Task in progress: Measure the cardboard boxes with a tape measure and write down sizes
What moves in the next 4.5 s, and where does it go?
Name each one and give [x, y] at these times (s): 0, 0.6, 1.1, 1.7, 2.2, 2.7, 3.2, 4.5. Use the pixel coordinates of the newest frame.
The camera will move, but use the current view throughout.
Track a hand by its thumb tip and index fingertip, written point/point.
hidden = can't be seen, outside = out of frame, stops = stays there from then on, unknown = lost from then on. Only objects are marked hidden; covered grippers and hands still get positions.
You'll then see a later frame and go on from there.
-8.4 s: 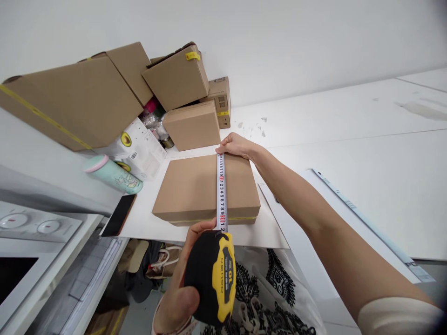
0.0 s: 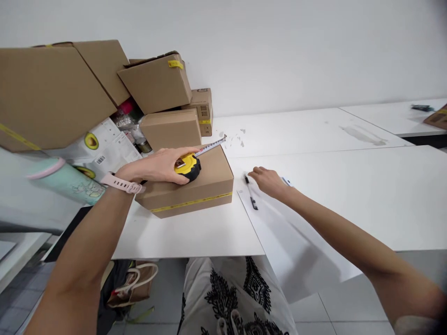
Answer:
black and clear pen: [250, 192] [262, 184] [270, 180] [265, 179] stops
left hand: [189, 180]/[199, 152] [258, 234]/[260, 217] [263, 236]/[262, 210] [261, 227]/[255, 202] [259, 223]/[251, 201] stops
right hand: [259, 178]/[251, 178] [261, 180]/[260, 182] [251, 178]/[257, 182] [247, 182]/[249, 183] [250, 185]/[254, 187] stops

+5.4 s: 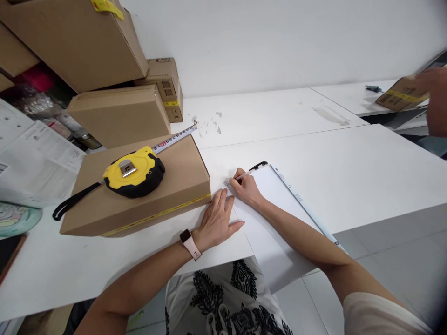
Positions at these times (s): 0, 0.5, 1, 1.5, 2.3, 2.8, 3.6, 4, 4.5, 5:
yellow and black tape measure: [133, 172] [133, 172] [133, 172] [133, 172] [133, 172] [133, 172] [83, 204] outside [45, 211] [5, 202]
black and clear pen: [249, 171] [249, 171] [250, 170] [249, 171] [249, 188] [247, 197] stops
left hand: [243, 221]/[233, 198] [243, 221]/[233, 198] [243, 221]/[233, 198] [243, 222]/[233, 198] [242, 221]/[234, 198] [192, 221]/[185, 216] [77, 220]/[71, 184] outside [8, 211]/[49, 193] [1, 182]/[35, 180]
right hand: [232, 181]/[236, 182] [232, 180]/[236, 182] [233, 179]/[237, 181] [233, 179]/[237, 181] [244, 175]/[235, 174] [243, 160]/[236, 150] [207, 149]/[206, 138] [207, 155]/[199, 156] [151, 139]/[157, 157] [194, 146]/[202, 148]

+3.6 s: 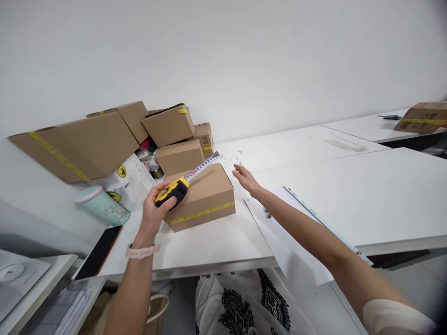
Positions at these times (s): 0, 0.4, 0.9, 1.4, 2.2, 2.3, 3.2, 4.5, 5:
yellow and black tape measure: [172, 194] [135, 220] [163, 193] [147, 190] [140, 194] [137, 196] [141, 190] [214, 236] [219, 243]
left hand: [177, 195]/[170, 183] [122, 222]/[134, 206] [161, 186]/[163, 186] [149, 181]/[153, 183] [141, 186]/[144, 189] [139, 188]/[143, 191] [142, 180]/[147, 185] [201, 227]/[208, 215] [207, 237]/[220, 235]
right hand: [232, 170]/[232, 164] [232, 172]/[227, 174] [208, 161]/[207, 171] [225, 167]/[229, 168] [221, 173]/[220, 169] [219, 174]/[219, 169] [217, 176]/[218, 171] [203, 164]/[209, 165] [206, 165]/[209, 166]

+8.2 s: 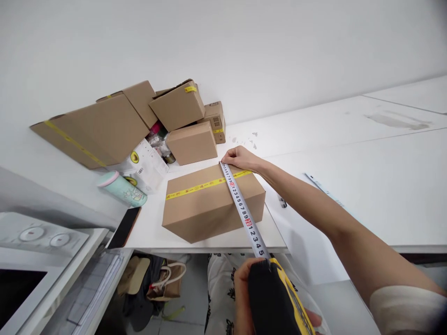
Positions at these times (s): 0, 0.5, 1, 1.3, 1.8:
yellow and black tape measure: [278, 300] [282, 302] [287, 305] [282, 295] hidden
right hand: [222, 162]/[224, 165] [221, 163]/[225, 166] [280, 117]/[287, 123] [302, 187]/[303, 191] [268, 213]/[264, 195]

